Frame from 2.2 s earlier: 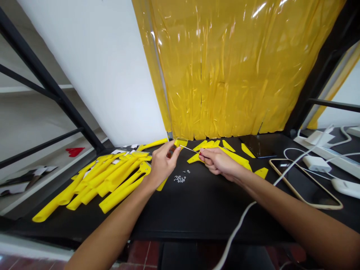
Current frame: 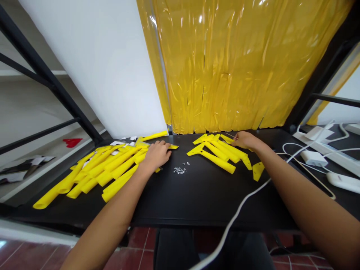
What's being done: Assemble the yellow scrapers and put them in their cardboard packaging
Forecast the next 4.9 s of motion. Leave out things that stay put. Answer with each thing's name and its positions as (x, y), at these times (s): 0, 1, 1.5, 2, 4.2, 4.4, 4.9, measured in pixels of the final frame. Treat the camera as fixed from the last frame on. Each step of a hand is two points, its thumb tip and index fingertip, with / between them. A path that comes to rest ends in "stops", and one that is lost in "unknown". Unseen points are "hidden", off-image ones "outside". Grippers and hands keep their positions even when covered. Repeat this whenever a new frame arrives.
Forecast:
small screwdriver: (232, 137) (209, 147) (201, 144) (194, 152) (231, 136) (229, 127) (217, 128)
assembled yellow scraper: (155, 152) (146, 154) stops
yellow scraper handle: (214, 158) (213, 158) (204, 158) (162, 156) (164, 156) (165, 158) (169, 161)
yellow scraper cover plate: (227, 139) (178, 144) (178, 149) (178, 155) stops
metal scraper blade: hidden hidden hidden hidden (229, 145) (228, 133) (192, 135)
left hand: (172, 151)/(172, 147) (181, 145)/(181, 144) (190, 147)/(192, 149) (172, 141)/(172, 143) (183, 148)/(175, 155) (186, 149)/(176, 156) (190, 150)/(182, 159)
right hand: (230, 145)/(235, 143) (204, 155)/(210, 156) (193, 151)/(201, 152) (192, 157)/(190, 159) (227, 146)/(230, 145) (221, 135)/(224, 135) (203, 134)/(207, 137)

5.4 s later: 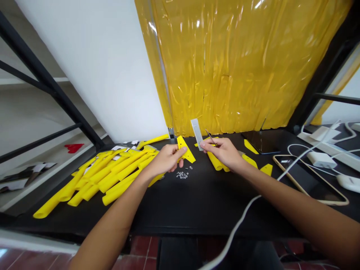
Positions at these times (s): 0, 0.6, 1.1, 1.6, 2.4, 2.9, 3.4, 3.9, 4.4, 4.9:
small screwdriver: (212, 140) (198, 153) (199, 153) (200, 147) (186, 151) (207, 143) (204, 146) (203, 152) (204, 154) (191, 163)
yellow scraper handle: (170, 165) (170, 167) (169, 167) (154, 165) (154, 162) (171, 169) (172, 170) (174, 172) (173, 172) (163, 164)
yellow scraper cover plate: (180, 159) (180, 159) (180, 159) (180, 159) (186, 157) (198, 149) (197, 154) (194, 158) (194, 157) (179, 147)
metal scraper blade: (197, 134) (189, 150) (189, 151) (174, 145) (171, 145) (193, 154) (192, 154) (196, 152) (197, 152) (183, 145)
left hand: (189, 148)/(183, 158) (192, 152)/(187, 160) (192, 153)/(184, 165) (176, 144)/(166, 158) (171, 143)/(165, 157) (194, 153)/(186, 167) (193, 155)/(187, 167) (193, 159)/(189, 168) (195, 160)/(189, 167) (180, 152)/(175, 159)
right hand: (199, 146)/(201, 153) (194, 156)/(199, 163) (193, 158)/(198, 164) (197, 151)/(196, 154) (191, 157)/(190, 154) (198, 152)/(199, 146) (195, 156)/(197, 155) (193, 159)/(198, 159) (194, 158)/(197, 160) (192, 168)/(193, 170)

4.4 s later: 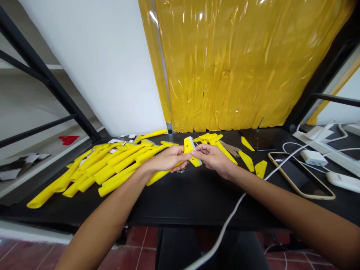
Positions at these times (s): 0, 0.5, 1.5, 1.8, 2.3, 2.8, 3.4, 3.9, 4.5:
small screwdriver: (201, 149) (188, 158) (197, 150) (200, 147) (199, 147) (209, 142) (189, 154) (187, 157) (199, 142)
yellow scraper handle: (170, 166) (160, 158) (167, 167) (167, 168) (168, 165) (179, 153) (154, 147) (164, 154) (167, 156)
yellow scraper cover plate: (191, 151) (176, 142) (186, 148) (187, 148) (187, 147) (195, 141) (170, 132) (179, 134) (183, 136)
metal scraper blade: (194, 147) (180, 140) (189, 142) (190, 142) (189, 142) (196, 138) (171, 129) (181, 131) (185, 131)
left hand: (193, 155)/(186, 161) (178, 147)/(172, 154) (190, 152)/(184, 159) (191, 152)/(184, 160) (191, 152)/(189, 156) (189, 154)/(198, 150) (169, 136)/(170, 135) (180, 138)/(173, 137) (182, 140)/(176, 138)
right hand: (191, 152)/(194, 155) (189, 163)/(190, 165) (191, 154)/(193, 156) (190, 154)/(194, 152) (191, 154)/(192, 157) (197, 149)/(200, 149) (186, 159)/(184, 160) (185, 163)/(184, 163) (190, 146)/(187, 146)

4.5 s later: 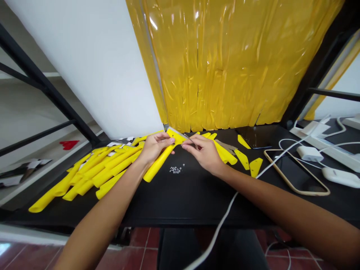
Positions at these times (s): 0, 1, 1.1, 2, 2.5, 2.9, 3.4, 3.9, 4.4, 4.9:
small screwdriver: (192, 143) (194, 138) (196, 133) (194, 142) (192, 145) (193, 144) (193, 141) (189, 142) stops
yellow scraper handle: (161, 158) (171, 166) (171, 167) (169, 163) (166, 159) (165, 159) stops
yellow scraper cover plate: (176, 137) (189, 146) (188, 145) (182, 140) (179, 138) (178, 137) (175, 136) stops
metal scraper blade: (178, 133) (189, 141) (188, 139) (183, 136) (181, 134) (179, 134) (176, 132) stops
left hand: (176, 141)/(170, 140) (189, 151)/(184, 149) (188, 148)/(183, 147) (183, 144)/(178, 143) (179, 142)/(176, 141) (178, 142)/(176, 141) (174, 140)/(173, 139) stops
right hand: (183, 147)/(181, 147) (185, 145)/(191, 139) (190, 140)/(191, 134) (195, 148)/(184, 141) (194, 148)/(192, 144) (192, 145)/(194, 139) (193, 144)/(194, 139) (190, 146)/(192, 148) (193, 145)/(193, 151) (194, 142)/(194, 148)

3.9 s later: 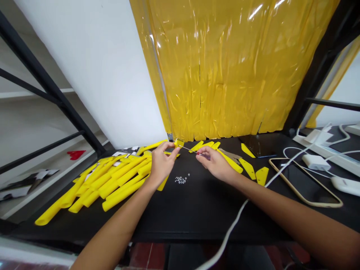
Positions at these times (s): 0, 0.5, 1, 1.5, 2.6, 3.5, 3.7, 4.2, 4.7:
small screwdriver: (195, 151) (194, 153) (195, 152) (195, 151) (199, 152) (196, 155) (190, 162) (185, 181) (184, 179)
yellow scraper handle: (169, 167) (169, 166) (169, 167) (168, 167) (171, 168) (169, 164) (162, 159) (164, 161) (165, 162)
left hand: (179, 148)/(177, 149) (179, 148)/(178, 149) (179, 149)/(178, 149) (179, 148)/(177, 149) (181, 151)/(181, 149) (180, 151)/(181, 145) (172, 145)/(173, 140) stops
right hand: (195, 156)/(198, 157) (198, 154)/(198, 161) (199, 152)/(199, 158) (199, 152)/(199, 155) (199, 154)/(201, 160) (198, 155)/(202, 163) (194, 165)/(196, 170) (187, 181)/(180, 181) (185, 179)/(183, 181)

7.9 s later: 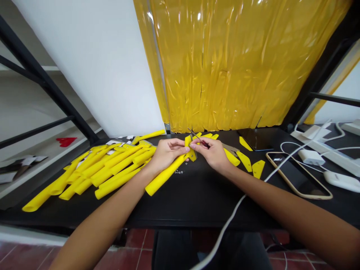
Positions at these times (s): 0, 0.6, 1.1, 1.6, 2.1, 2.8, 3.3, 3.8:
yellow scraper handle: (170, 170) (170, 171) (172, 170) (177, 161) (175, 161) (174, 163) (173, 166) (183, 155)
metal scraper blade: (193, 143) (194, 144) (196, 146) (195, 150) (194, 148) (194, 151) (196, 152) (202, 148)
left hand: (192, 150)/(188, 147) (193, 150)/(189, 148) (192, 149)/(189, 151) (190, 151)/(187, 151) (189, 147)/(185, 151) (187, 147)/(185, 150) (188, 147)/(179, 143) (187, 156)/(194, 141)
right hand: (191, 146)/(191, 147) (192, 145)/(194, 141) (191, 147)/(192, 145) (190, 147)/(194, 148) (189, 148)/(196, 153) (189, 148)/(188, 151) (189, 149)/(192, 155) (196, 141)/(199, 146)

